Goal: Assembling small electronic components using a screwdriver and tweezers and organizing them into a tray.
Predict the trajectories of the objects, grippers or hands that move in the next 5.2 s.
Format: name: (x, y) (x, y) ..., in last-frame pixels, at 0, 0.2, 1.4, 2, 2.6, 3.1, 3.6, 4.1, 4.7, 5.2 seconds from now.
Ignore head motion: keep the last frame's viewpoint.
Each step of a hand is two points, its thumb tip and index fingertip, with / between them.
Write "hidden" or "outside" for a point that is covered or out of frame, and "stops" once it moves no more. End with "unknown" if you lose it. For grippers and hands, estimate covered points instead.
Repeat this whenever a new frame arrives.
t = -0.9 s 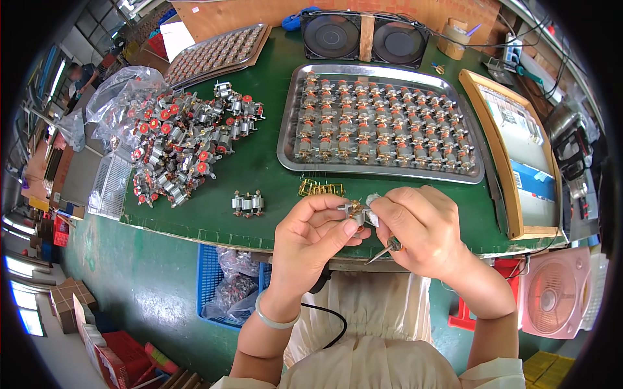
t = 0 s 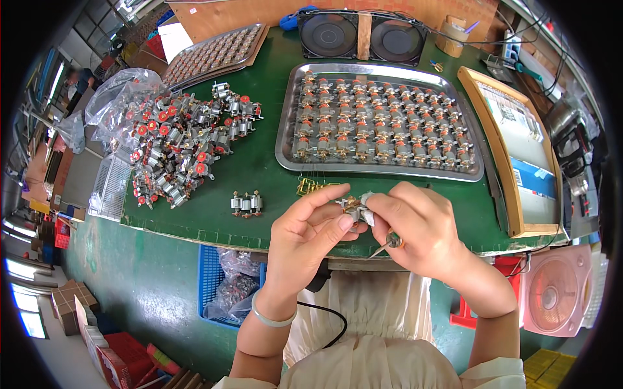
small metal and brass motor assembly: (355, 208) (344, 209) (337, 206) (327, 189) (326, 187) (330, 188) (359, 223) stops
orange-handled screwdriver: (392, 240) (400, 197) (389, 254) (373, 233) (371, 232) (378, 236) (412, 204) (392, 189) (384, 193) (389, 195)
left hand: (347, 219)/(341, 188) (328, 206)/(340, 186) (333, 214)/(330, 182) (320, 198)/(318, 172) (318, 193)/(317, 173) (321, 197)/(319, 172) (358, 233)/(358, 211) stops
right hand: (383, 224)/(378, 202) (407, 224)/(405, 181) (393, 267)/(395, 234) (377, 247)/(380, 221) (376, 242)/(375, 222) (399, 226)/(371, 244) (411, 215)/(421, 168) (399, 194)/(401, 145) (405, 191)/(384, 166) (375, 182)/(416, 185)

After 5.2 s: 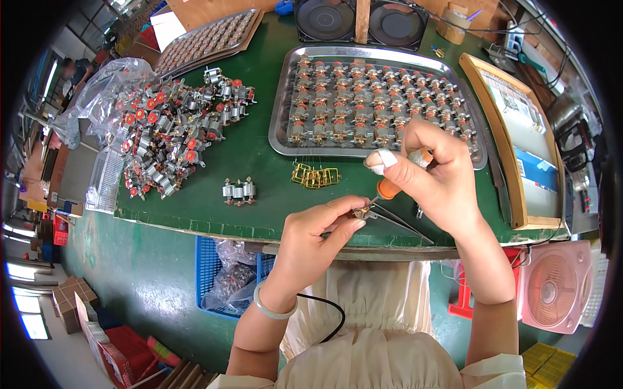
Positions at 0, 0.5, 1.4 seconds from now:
small metal and brass motor assembly: (361, 211) (326, 187) (341, 197)
orange-handled screwdriver: (394, 182) (396, 220) (390, 221)
left hand: (359, 224)/(362, 201) (331, 200)/(319, 169) (347, 218)/(327, 198)
right hand: (380, 167)/(424, 171) (395, 219)/(404, 198) (369, 218)/(368, 199)

